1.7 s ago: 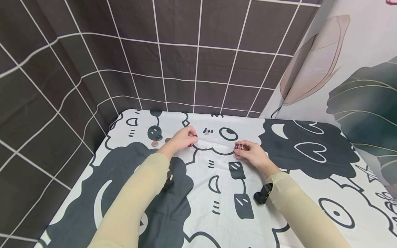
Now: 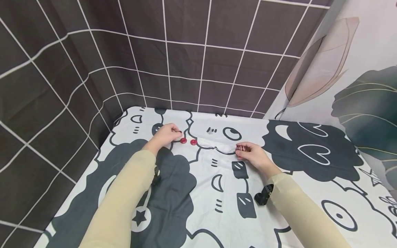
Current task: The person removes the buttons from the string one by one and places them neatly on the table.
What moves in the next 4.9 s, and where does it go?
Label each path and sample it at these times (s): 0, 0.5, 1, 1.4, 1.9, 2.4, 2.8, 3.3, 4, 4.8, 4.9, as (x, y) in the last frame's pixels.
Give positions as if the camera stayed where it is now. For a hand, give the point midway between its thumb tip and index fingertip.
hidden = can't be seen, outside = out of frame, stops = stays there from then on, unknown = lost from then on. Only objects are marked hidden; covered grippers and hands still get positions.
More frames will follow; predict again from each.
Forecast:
dark red button: (180, 132) (175, 134) (171, 137) (169, 140) (170, 143) (171, 143) hidden hidden hidden hidden hidden
left hand: (182, 133) (177, 136) (173, 139) (171, 143) (171, 146) (173, 145) (173, 142) (180, 140) (189, 139) (199, 138) (200, 138)

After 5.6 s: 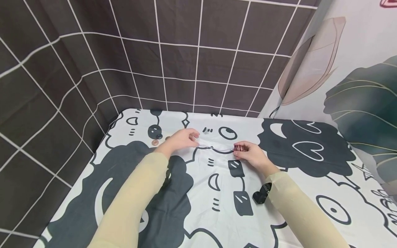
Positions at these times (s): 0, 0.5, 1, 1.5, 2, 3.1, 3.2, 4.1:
left hand: (201, 140) (205, 141) (209, 143) (214, 144) (219, 144) (224, 145) (224, 145) (231, 145)

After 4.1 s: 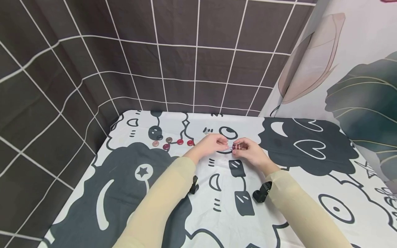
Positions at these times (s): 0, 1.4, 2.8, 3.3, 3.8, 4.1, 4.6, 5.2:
dark red button: hidden (233, 146) (227, 145) (227, 144) (222, 143) (221, 142) (219, 141) (215, 141)
left hand: (231, 144) (237, 148) (232, 147) (231, 145) (226, 144) (225, 144) (224, 143) (219, 144)

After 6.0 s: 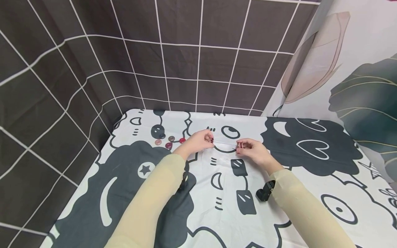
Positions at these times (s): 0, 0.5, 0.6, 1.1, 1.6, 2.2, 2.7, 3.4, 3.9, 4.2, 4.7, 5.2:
dark red button: (212, 140) (209, 140) (208, 140) (205, 139) (202, 139) (198, 140) (194, 139) (188, 136) (184, 137) (182, 138) (180, 142) (179, 144)
left hand: (216, 143) (213, 143) (212, 142) (209, 141) (205, 141) (201, 142) (196, 141) (192, 138) (187, 139) (185, 141) (183, 145) (182, 147)

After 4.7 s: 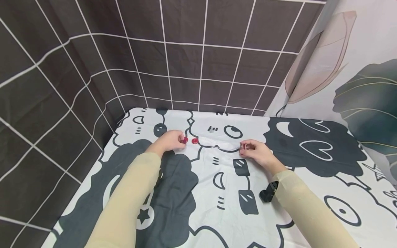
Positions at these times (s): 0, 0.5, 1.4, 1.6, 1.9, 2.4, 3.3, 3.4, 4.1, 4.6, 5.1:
left hand: (185, 144) (184, 146) (184, 146) (184, 145) (188, 143) (193, 140) (204, 140) (206, 140) (212, 139) (214, 141) (218, 141)

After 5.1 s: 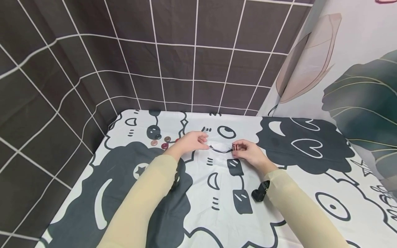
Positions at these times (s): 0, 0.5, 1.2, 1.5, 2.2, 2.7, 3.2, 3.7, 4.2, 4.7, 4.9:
left hand: (211, 142) (214, 142) (219, 143) (222, 144) (228, 146) (233, 149) (234, 149) (233, 149) (231, 150) (227, 149) (226, 148)

